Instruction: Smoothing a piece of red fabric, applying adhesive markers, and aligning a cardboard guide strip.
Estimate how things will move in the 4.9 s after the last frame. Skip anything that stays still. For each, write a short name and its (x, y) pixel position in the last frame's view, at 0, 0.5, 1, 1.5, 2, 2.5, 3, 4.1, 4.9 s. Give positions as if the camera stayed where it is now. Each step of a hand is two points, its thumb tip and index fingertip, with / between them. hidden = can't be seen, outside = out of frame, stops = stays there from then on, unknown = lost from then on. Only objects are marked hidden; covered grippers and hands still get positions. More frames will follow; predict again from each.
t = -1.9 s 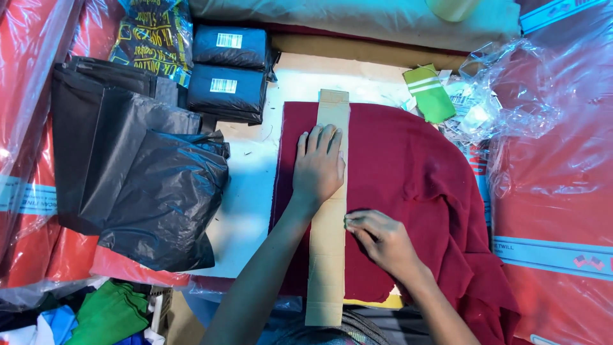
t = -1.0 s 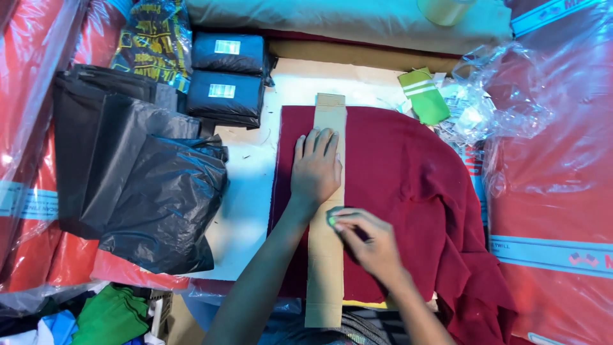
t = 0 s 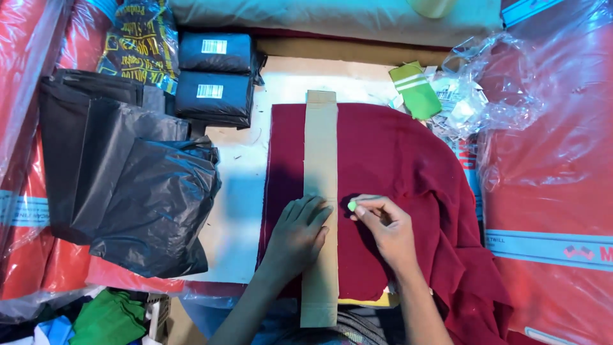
small green chalk piece: (351, 205) (340, 217) (337, 238) (339, 224) (340, 240) (344, 243) (345, 235) (339, 189) (341, 183)
left hand: (327, 227)/(331, 211) (335, 235)/(334, 209) (332, 237)/(332, 206) (333, 236)/(333, 207) (332, 236)/(331, 206) (331, 237)/(331, 207) (333, 235)/(333, 208) (331, 217)/(334, 199) (330, 217)/(334, 199)
right hand: (357, 210)/(356, 204) (345, 219)/(340, 222) (341, 247)/(342, 245) (344, 232)/(342, 231) (342, 248)/(342, 247) (350, 252)/(348, 250) (349, 240)/(346, 239) (344, 192)/(341, 195) (343, 184)/(343, 185)

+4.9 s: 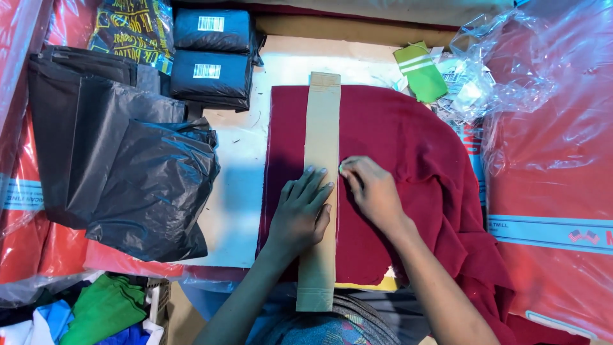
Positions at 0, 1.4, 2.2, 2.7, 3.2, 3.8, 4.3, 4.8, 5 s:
small green chalk piece: (341, 170) (336, 198) (343, 211) (335, 230) (339, 238) (337, 231) (332, 233) (333, 247) (333, 263)
left hand: (330, 204)/(334, 186) (330, 201)/(332, 180) (327, 203)/(330, 179) (328, 204)/(330, 179) (329, 209)/(329, 179) (332, 210)/(330, 179) (335, 212)/(330, 181) (328, 225)/(336, 208) (326, 226)/(335, 210)
right hand: (344, 171)/(343, 172) (340, 203)/(340, 203) (347, 218)/(346, 218) (339, 238)/(338, 236) (344, 248)/(343, 245) (342, 237)/(340, 234) (341, 243)/(336, 237) (339, 255)/(338, 253) (337, 272)/(336, 269)

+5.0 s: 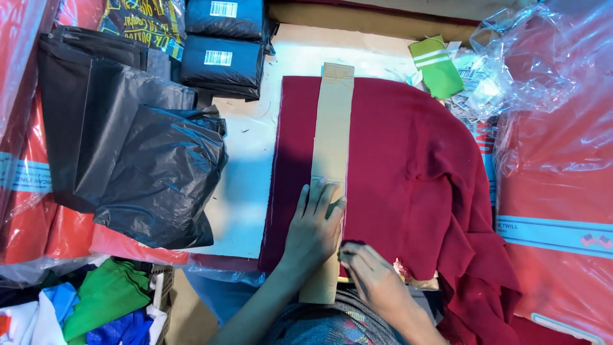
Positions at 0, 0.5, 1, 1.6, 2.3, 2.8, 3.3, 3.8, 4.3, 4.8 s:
small green chalk piece: (340, 256) (339, 249) (344, 255) (346, 259) (345, 194) (344, 236) (347, 199) (345, 193) (341, 234) (341, 268)
right hand: (344, 265)/(343, 261) (344, 258)/(344, 253) (349, 269)/(347, 262) (349, 272)/(346, 268) (350, 199)/(347, 199) (348, 246)/(348, 245) (352, 204)/(350, 204) (350, 196)/(348, 198) (347, 241)/(347, 241) (343, 279)/(343, 275)

